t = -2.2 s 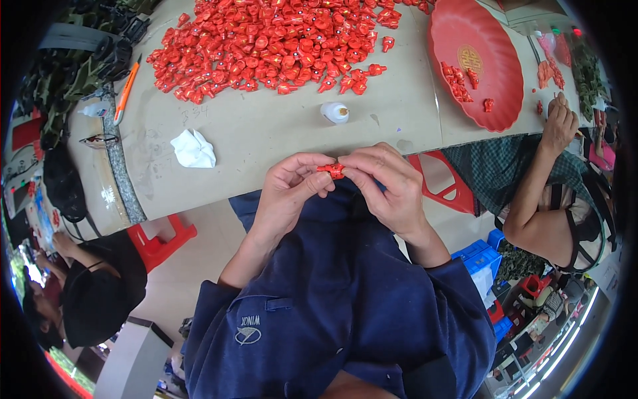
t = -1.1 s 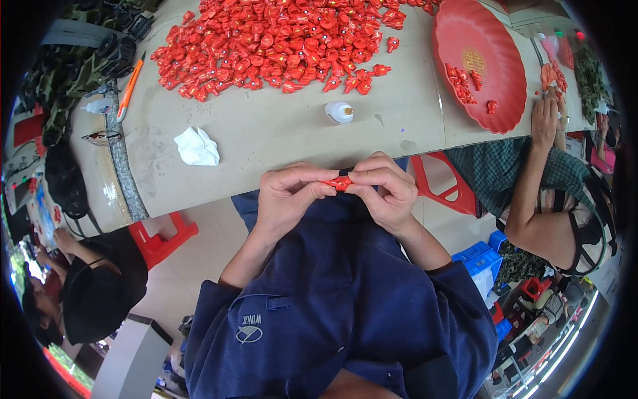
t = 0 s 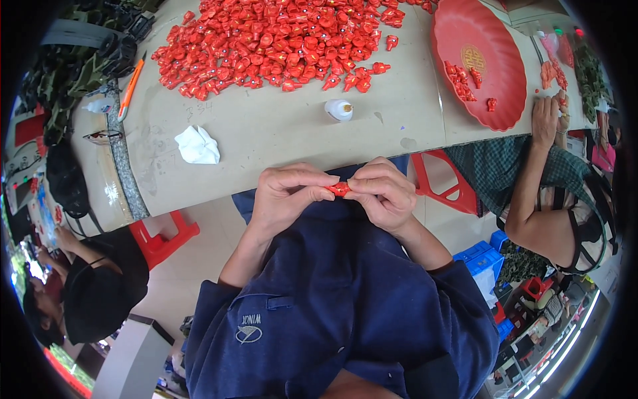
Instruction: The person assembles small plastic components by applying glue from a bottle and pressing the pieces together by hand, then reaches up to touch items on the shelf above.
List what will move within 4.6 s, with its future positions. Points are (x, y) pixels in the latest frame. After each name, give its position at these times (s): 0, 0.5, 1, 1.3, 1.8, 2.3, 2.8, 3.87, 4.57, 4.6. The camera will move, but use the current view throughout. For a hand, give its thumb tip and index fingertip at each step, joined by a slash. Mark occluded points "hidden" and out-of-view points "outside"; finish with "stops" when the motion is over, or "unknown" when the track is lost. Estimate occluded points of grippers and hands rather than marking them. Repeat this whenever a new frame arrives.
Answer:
small glue bottle with yellow nozzle: (339, 110) (339, 110) (339, 110) (339, 110) (339, 110) (339, 110) (339, 110) (375, 154) (367, 161) (367, 161)
small red plastic figurine: (339, 189) (337, 177) (337, 176) (337, 177) (337, 176) (439, 101) (466, 99) hidden hidden hidden
left hand: (329, 191)/(336, 178) (326, 180)/(330, 168) (326, 180)/(330, 167) (325, 180)/(330, 167) (325, 179)/(329, 165) (304, 115)/(303, 98) (277, 99)/(276, 91) (281, 147)/(295, 131) (285, 147)/(302, 136) (286, 147)/(302, 136)

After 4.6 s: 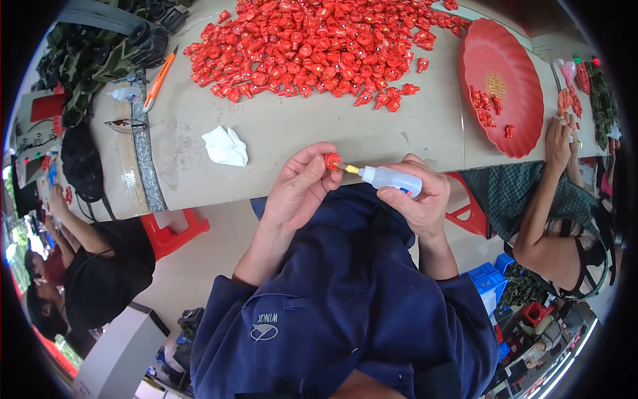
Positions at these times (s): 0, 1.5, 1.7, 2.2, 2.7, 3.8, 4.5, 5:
small glue bottle with yellow nozzle: (394, 180) (399, 177) (400, 178) (401, 182) (401, 181) (397, 186) (402, 183) (408, 157)
right hand: (377, 193)/(385, 169) (382, 189)/(392, 165) (383, 190)/(392, 166) (383, 193)/(392, 170) (383, 192)/(394, 169) (382, 200)/(389, 176) (385, 193)/(394, 171) (393, 169)/(400, 147)

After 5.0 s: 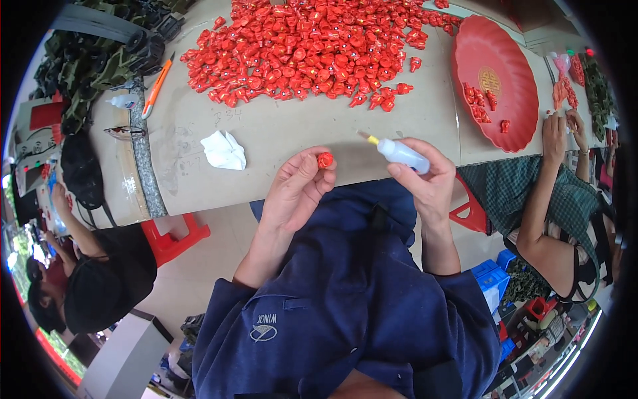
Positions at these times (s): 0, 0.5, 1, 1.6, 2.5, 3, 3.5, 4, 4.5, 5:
small glue bottle with yellow nozzle: (403, 155) (324, 115) stops
red plastic figurine body: (325, 160) (310, 168) (316, 172) (348, 171) (351, 181) (349, 184) (346, 183) stops
red plastic figurine head: hidden hidden hidden (382, 150) (361, 180) stops
left hand: (307, 156)/(326, 150) (295, 167)/(308, 157) (300, 170)/(312, 160) (336, 172)/(343, 159) (344, 183)/(346, 172) (342, 185)/(344, 174) (338, 183)/(341, 172) stops
right hand: (389, 168)/(395, 145) (326, 128)/(336, 105) (381, 4)/outside (391, 143)/(382, 136) (367, 185)/(364, 170) (365, 189)/(361, 174) (360, 189)/(357, 172) (359, 187)/(355, 170) (360, 185)/(355, 169) (362, 186)/(359, 167)

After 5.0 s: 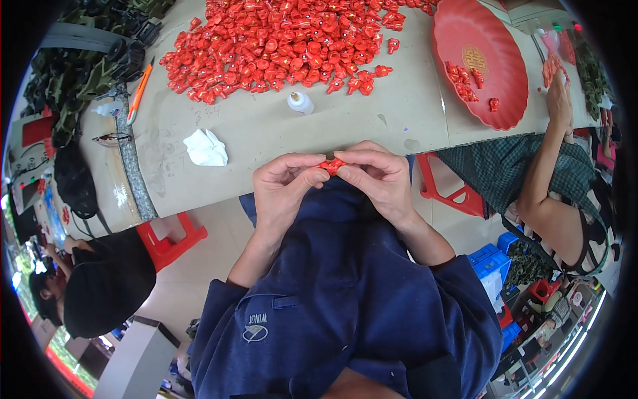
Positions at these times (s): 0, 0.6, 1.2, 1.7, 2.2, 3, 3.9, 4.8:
small glue bottle with yellow nozzle: (300, 102) (300, 102) (300, 102) (300, 102) (300, 102) (373, 146) (375, 160) (378, 160)
red plastic figurine body: (328, 167) (330, 165) (336, 169) (469, 96) hidden hidden hidden hidden
red plastic figurine head: (338, 166) (342, 166) (346, 170) (476, 102) hidden hidden hidden hidden
red plastic figurine body: hidden hidden hidden hidden (257, 94) (301, 148) (309, 154) (310, 154)
left hand: (319, 169)/(320, 156) (326, 175)/(323, 159) (329, 179)/(329, 169) (293, 147)/(290, 134) (264, 100)/(257, 86) (294, 157)/(296, 137) (295, 155)/(306, 140) unknown
right hand: (344, 172)/(340, 152) (348, 177)/(345, 158) (351, 178)/(348, 163) (476, 106)/(480, 97) (412, 112)/(419, 94) (360, 155)/(364, 124) (361, 169)/(357, 149) (363, 169)/(360, 150)

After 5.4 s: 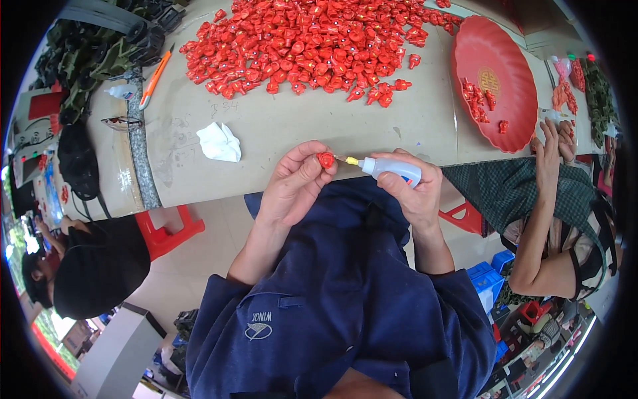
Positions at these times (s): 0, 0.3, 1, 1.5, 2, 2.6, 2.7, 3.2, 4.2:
small glue bottle with yellow nozzle: (393, 170) (393, 170) (391, 171) (389, 175) (389, 174) (399, 168) (401, 158) (353, 120) (348, 120)
crumpled white tissue: (218, 143) (218, 143) (218, 143) (218, 143) (218, 143) (218, 143) (218, 143) (218, 143) (256, 128)
red plastic figurine body: (325, 160) (325, 160) (320, 155) (322, 155) (323, 154) (321, 154) (319, 155) (312, 152) (248, 176)
left hand: (312, 160)/(322, 145) (312, 161)/(323, 146) (308, 158)/(317, 142) (309, 158)/(318, 142) (310, 157)/(319, 142) (306, 157)/(316, 142) (306, 157)/(315, 143) (294, 155)/(306, 147) (237, 184)/(243, 173)
right hand: (376, 178)/(375, 159) (376, 177)/(375, 158) (376, 177)/(374, 160) (373, 179)/(371, 162) (373, 181)/(372, 162) (384, 173)/(381, 153) (387, 165)/(384, 141) (344, 129)/(356, 106) (271, 153)/(273, 129)

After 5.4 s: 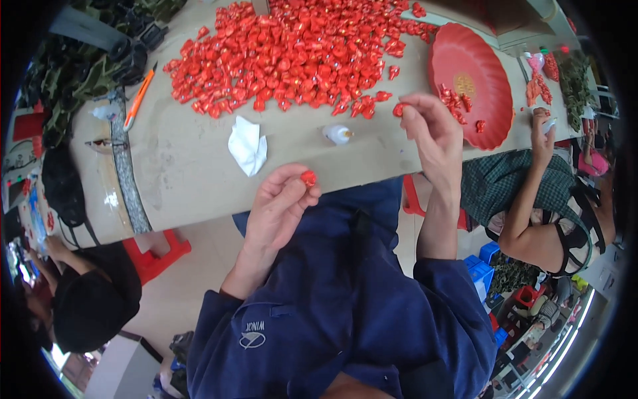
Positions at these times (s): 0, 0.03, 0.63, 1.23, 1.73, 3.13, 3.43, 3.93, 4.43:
red plastic figurine body: (308, 179) (311, 182) (331, 188) (328, 193) (328, 190) (331, 204) (330, 202) (326, 195) (334, 194)
red plastic figurine head: (400, 111) (394, 123) (342, 180) (340, 191) (340, 186) (340, 202) (339, 200) (339, 192) (345, 194)
left hand: (294, 183)/(301, 168) (298, 184)/(305, 169) (325, 194)/(324, 178) (324, 196)/(326, 182) (324, 195)/(324, 181) (330, 209)/(329, 198) (328, 208)/(328, 197) (320, 200)/(322, 185) (324, 201)/(327, 195)
right hand: (404, 109)/(398, 99) (402, 122)/(396, 112) (352, 184)/(345, 174) (346, 197)/(344, 179) (344, 191)/(342, 179) (339, 206)/(342, 196) (338, 206)/(341, 196) (340, 197)/(340, 186) (346, 200)/(348, 186)

